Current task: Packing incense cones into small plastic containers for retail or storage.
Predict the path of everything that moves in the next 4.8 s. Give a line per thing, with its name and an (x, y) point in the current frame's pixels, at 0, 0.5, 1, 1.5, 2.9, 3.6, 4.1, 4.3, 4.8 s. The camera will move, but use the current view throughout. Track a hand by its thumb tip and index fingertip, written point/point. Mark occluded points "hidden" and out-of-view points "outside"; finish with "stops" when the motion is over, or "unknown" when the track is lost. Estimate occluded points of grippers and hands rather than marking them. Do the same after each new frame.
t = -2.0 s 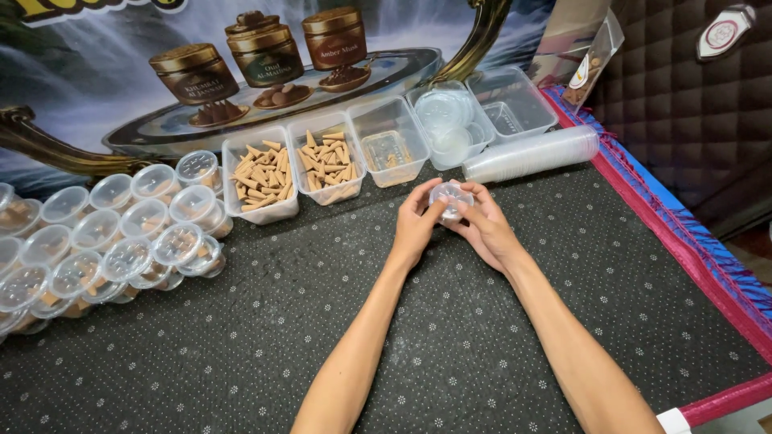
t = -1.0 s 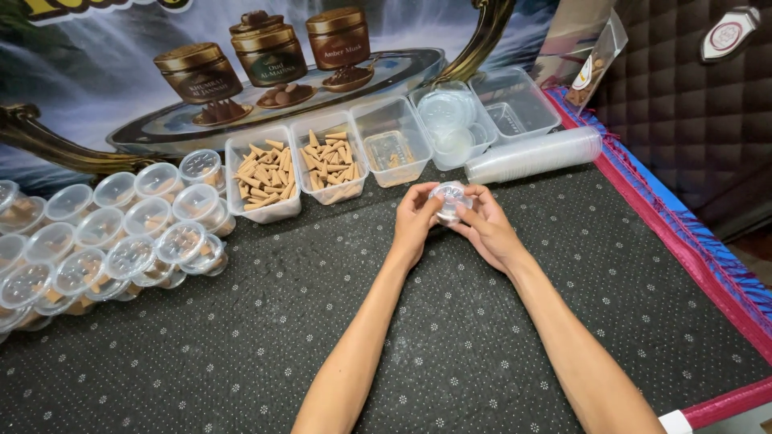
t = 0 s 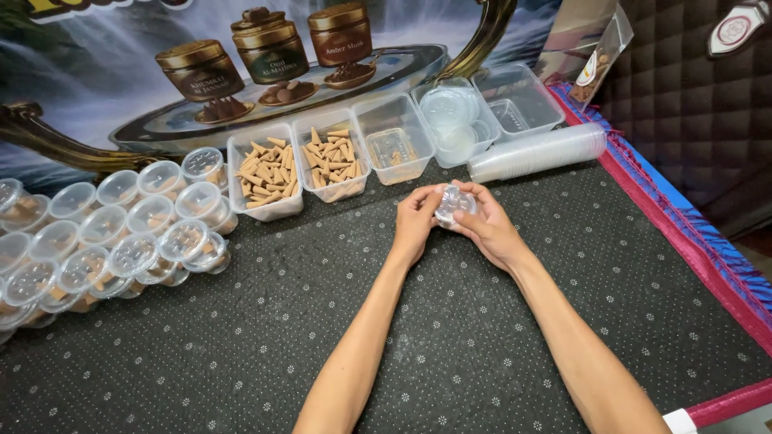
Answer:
left hand: (443, 189)/(448, 186) (444, 190)/(440, 181) (441, 188)/(450, 185) (440, 187)/(442, 183) (444, 187)/(441, 181) (456, 199)/(449, 178) (443, 188)/(453, 186) (457, 198)/(451, 177) (436, 184)/(450, 182)

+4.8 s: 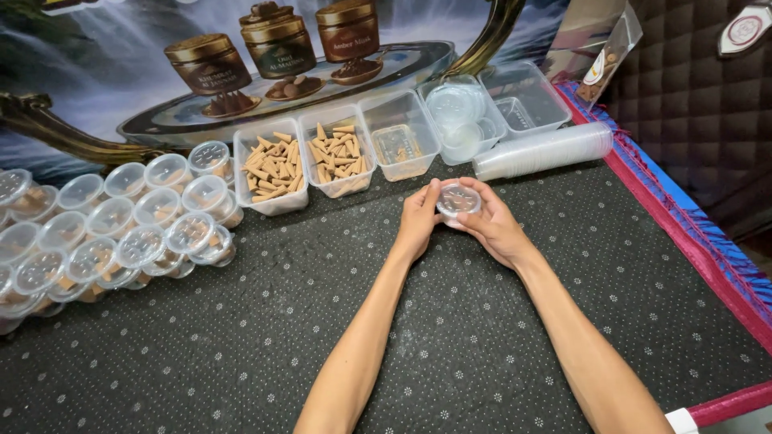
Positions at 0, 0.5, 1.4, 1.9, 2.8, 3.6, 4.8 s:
clear lidded cup of incense cones: (458, 203) (429, 208) (46, 182) (54, 180) stops
left hand: (441, 179)/(454, 178) (412, 187)/(420, 184) (26, 193)/(13, 178) (36, 190)/(33, 180) (295, 208)/(295, 199) (493, 181)/(470, 156) (416, 214)/(396, 195)
right hand: (454, 216)/(460, 180) (432, 226)/(437, 184) (52, 200)/(41, 172) (61, 195)/(47, 170) (301, 217)/(291, 198) (501, 191)/(510, 162) (488, 190)/(507, 160)

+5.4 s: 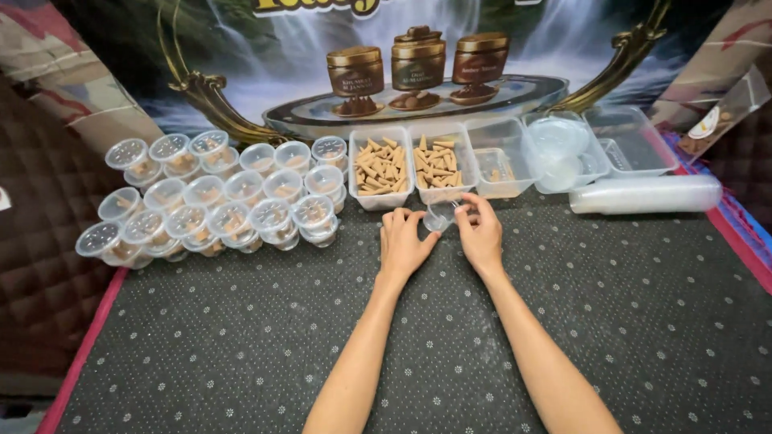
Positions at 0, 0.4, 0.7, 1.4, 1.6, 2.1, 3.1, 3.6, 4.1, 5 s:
tan incense cone: hidden hidden hidden hidden hidden (431, 197) (434, 210) (435, 216) stops
left hand: (439, 236)/(424, 219) (439, 236)/(416, 204) (438, 235)/(413, 197) (436, 231)/(417, 196) stops
right hand: (461, 210)/(464, 196) (455, 213)/(455, 197) (452, 186)/(448, 175) (439, 170)/(445, 169) (442, 168)/(443, 171) (439, 201)/(432, 192) (431, 217)/(428, 214) (443, 161)/(444, 158) (441, 156)/(450, 154) (441, 170)/(430, 155)

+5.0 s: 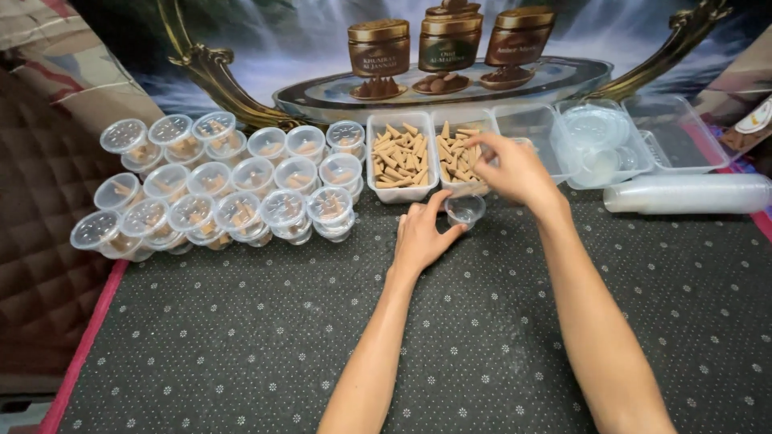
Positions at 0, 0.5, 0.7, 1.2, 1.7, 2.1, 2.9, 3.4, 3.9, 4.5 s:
tan incense cone: (475, 157) (459, 206) stops
tan incense cone: hidden hidden hidden hidden hidden hidden (460, 194) (467, 211) stops
right hand: (477, 166)/(464, 148) (466, 208)/(464, 207) (466, 208)/(461, 207) (466, 196)/(460, 192) (456, 156)/(449, 146) (455, 157)/(454, 151) (469, 203)/(465, 192) (473, 209)/(475, 207) (472, 208)/(473, 206) (467, 144)/(465, 133)

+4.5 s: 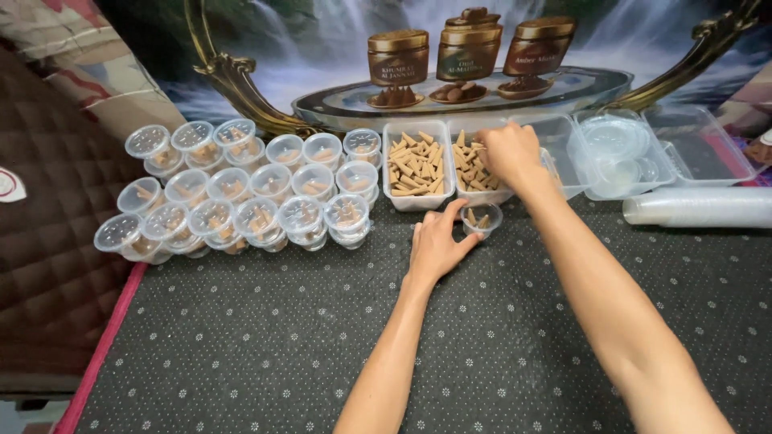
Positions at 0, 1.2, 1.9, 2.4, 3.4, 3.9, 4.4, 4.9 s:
small clear plastic cup: (481, 219) (479, 218) (478, 220) (530, 230) (630, 233) stops
tan incense cone: (478, 146) (485, 211) hidden hidden (657, 232) stops
left hand: (479, 238)/(466, 202) (479, 236)/(466, 201) (480, 238)/(467, 202) (534, 252)/(525, 213) (640, 248)/(630, 210) stops
right hand: (482, 152)/(480, 141) (493, 210)/(488, 203) (490, 225)/(489, 224) (553, 231)/(548, 230) (640, 156)/(633, 151) (630, 153)/(633, 138) (612, 156)/(617, 146) (628, 150)/(634, 150)

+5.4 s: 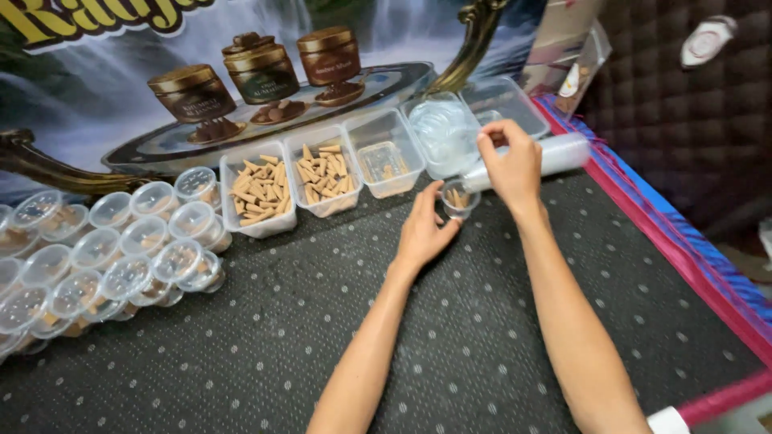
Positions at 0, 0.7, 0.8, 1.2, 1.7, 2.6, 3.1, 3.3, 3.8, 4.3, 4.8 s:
small clear plastic cup: (458, 198) (476, 198) stops
round clear plastic lid: (496, 145) (495, 221) (494, 222) (484, 229) (485, 229) (486, 232) (481, 225) stops
left hand: (459, 223)/(441, 183) (461, 216)/(465, 189) (463, 211)/(459, 193) (479, 213)/(480, 208) (480, 214)/(483, 206) (485, 217)/(486, 208) (474, 210)/(476, 202) (479, 213)/(481, 204) (483, 215)/(480, 201) (481, 213)/(481, 206) (476, 210)/(478, 200)
right hand: (481, 135)/(483, 133) (501, 203)/(500, 194) (500, 204)/(497, 194) (488, 210)/(483, 197) (485, 210)/(481, 199) (483, 212)/(480, 202) (485, 206)/(484, 196) (489, 209)/(480, 197) (485, 207)/(488, 201) (487, 211)/(481, 201) (488, 208)/(490, 200)

